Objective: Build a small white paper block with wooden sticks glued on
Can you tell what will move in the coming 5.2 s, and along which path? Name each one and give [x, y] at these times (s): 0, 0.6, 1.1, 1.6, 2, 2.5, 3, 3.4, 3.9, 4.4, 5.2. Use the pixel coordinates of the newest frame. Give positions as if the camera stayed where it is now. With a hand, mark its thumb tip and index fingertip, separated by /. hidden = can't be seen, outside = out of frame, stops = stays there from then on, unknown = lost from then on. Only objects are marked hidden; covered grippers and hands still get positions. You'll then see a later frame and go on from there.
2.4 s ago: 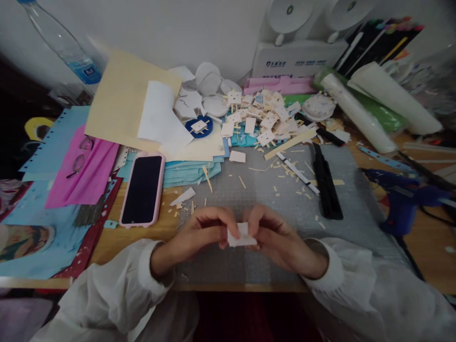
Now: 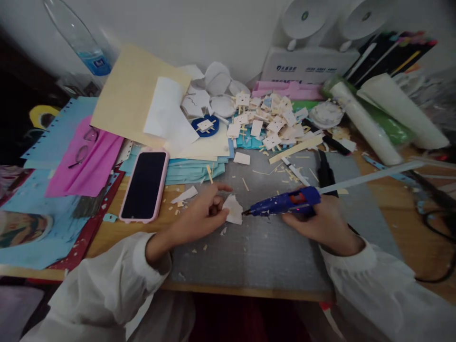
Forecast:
small folded white paper piece: [232, 209] [233, 209] [233, 209] [233, 209] [234, 210] [240, 205] [241, 211] [243, 223] [249, 225] [245, 226] [244, 228]
blue hot glue gun: [289, 202] [275, 210] [275, 208] [277, 206] [286, 200] [404, 201] [392, 204] stops
left hand: [228, 210]/[233, 193] [230, 210]/[234, 193] [230, 210]/[234, 193] [229, 210]/[235, 194] [230, 211]/[235, 194] [233, 210]/[230, 185] [233, 219]/[222, 206] [240, 236]/[225, 222] [245, 236]/[231, 224] stops
right hand: [285, 207]/[287, 201] [277, 214]/[274, 202] [279, 209]/[277, 199] [281, 206]/[279, 200] [286, 199]/[288, 193] [376, 206]/[402, 199] [375, 291]/[365, 293] [264, 201]/[266, 232] [267, 216]/[262, 246] [256, 223]/[257, 245] [259, 225]/[263, 247]

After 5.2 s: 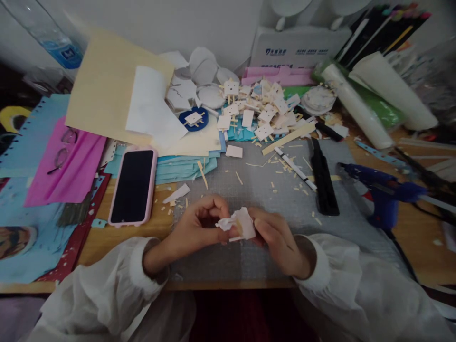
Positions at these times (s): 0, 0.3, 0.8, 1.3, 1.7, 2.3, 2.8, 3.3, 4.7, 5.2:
small folded white paper piece: [238, 224] [232, 221] [226, 224] [234, 217] [237, 222] [240, 225] [239, 242] [235, 235] [234, 202] [232, 202]
blue hot glue gun: [383, 188] [383, 188] [383, 188] [383, 188] [383, 188] [383, 188] [383, 188] [383, 188] hidden [297, 184]
left hand: [240, 235]/[224, 222] [239, 233]/[229, 214] [231, 215]/[231, 219] [233, 215]/[225, 219] [236, 220]/[226, 222] [244, 228]/[233, 231] [245, 252]/[233, 241] [241, 236]/[241, 215] [229, 217]/[230, 195] [228, 213]/[224, 197]
right hand: [252, 220]/[258, 242] [240, 229]/[258, 242] [235, 234]/[252, 246] [247, 224]/[250, 240] [242, 218]/[257, 234] [261, 221]/[260, 240] [248, 252]/[249, 249] [234, 231]/[248, 233] unknown

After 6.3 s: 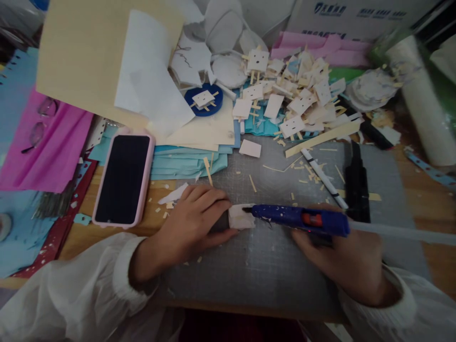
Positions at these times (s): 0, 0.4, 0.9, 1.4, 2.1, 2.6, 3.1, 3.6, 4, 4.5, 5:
small folded white paper piece: [242, 217] [243, 216] [243, 215] [243, 216] [244, 216] [254, 234] [255, 239] [258, 244] [254, 242] [251, 246] [244, 250]
blue hot glue gun: [304, 219] [306, 223] [309, 230] [321, 233] [434, 206] [437, 214] [439, 221] stops
left hand: [235, 227]/[232, 208] [235, 227]/[233, 208] [235, 228]/[233, 209] [235, 227]/[233, 210] [235, 227]/[234, 208] [239, 245]/[237, 224] [240, 249]/[236, 228] [240, 253]/[241, 229] [242, 250]/[241, 226] [244, 255]/[246, 236] [254, 285]/[247, 244]
right hand: [297, 221]/[300, 209] [301, 223]/[301, 211] [301, 227]/[305, 218] [304, 228]/[309, 218] [365, 204]/[398, 202] unknown

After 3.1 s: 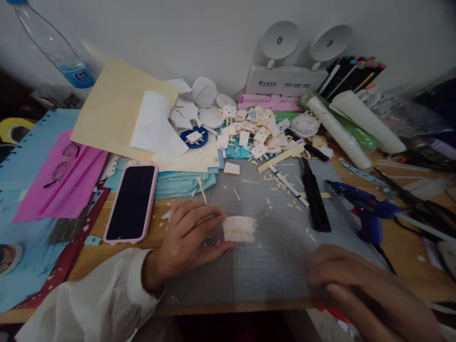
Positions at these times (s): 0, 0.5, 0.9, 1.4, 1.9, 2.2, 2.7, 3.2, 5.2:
small folded white paper piece: [239, 229] [242, 232] [239, 231] [238, 236] [234, 241] [235, 244] [232, 239] [232, 230] [250, 229]
left hand: [231, 240]/[225, 220] [232, 245]/[228, 221] [232, 243]/[228, 220] [234, 246]/[232, 225] [240, 257]/[233, 232] [230, 241]/[235, 241] [228, 235]/[232, 233] [234, 249]/[229, 218] [243, 304]/[245, 282]
right hand: [315, 283]/[302, 281] [248, 207]/[242, 213] [243, 219]/[241, 228] [237, 229]/[242, 241] [230, 240]/[245, 250] [238, 246]/[245, 252] [233, 247]/[250, 254] [246, 229]/[242, 235] [262, 234]/[263, 247]

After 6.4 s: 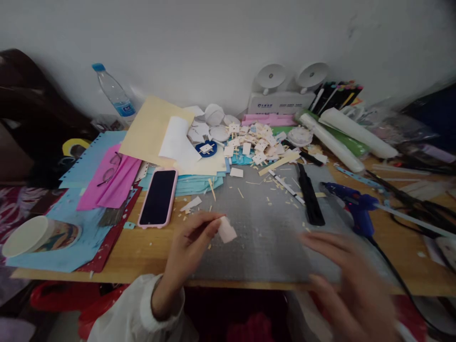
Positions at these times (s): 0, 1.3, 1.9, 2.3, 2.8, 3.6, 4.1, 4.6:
small folded white paper piece: [227, 230] [233, 224] [237, 232] [235, 229] [239, 232] [251, 220] [250, 221] [240, 182]
left hand: [220, 223]/[225, 219] [239, 235]/[229, 215] [243, 246]/[231, 224] [242, 236]/[228, 226] [243, 233]/[230, 240] [226, 222]/[231, 228] [238, 218]/[239, 226] [236, 176]/[240, 179]

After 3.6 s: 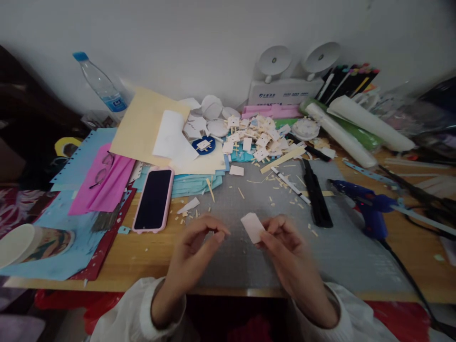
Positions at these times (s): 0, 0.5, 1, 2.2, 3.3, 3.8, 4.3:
small folded white paper piece: [253, 227] [251, 228] [240, 182] [244, 172] [255, 212] [254, 221] [253, 219]
left hand: [225, 231]/[230, 239] [238, 225]/[240, 232] [235, 175]/[240, 178] [245, 172]/[243, 177] [251, 205]/[248, 203] [251, 209]/[253, 206] [245, 211]/[256, 215]
right hand: [262, 231]/[269, 236] [248, 242]/[261, 251] [266, 250]/[266, 259] [273, 251]/[274, 256] [266, 209]/[265, 218] [267, 216]/[269, 224] [262, 215]/[259, 219]

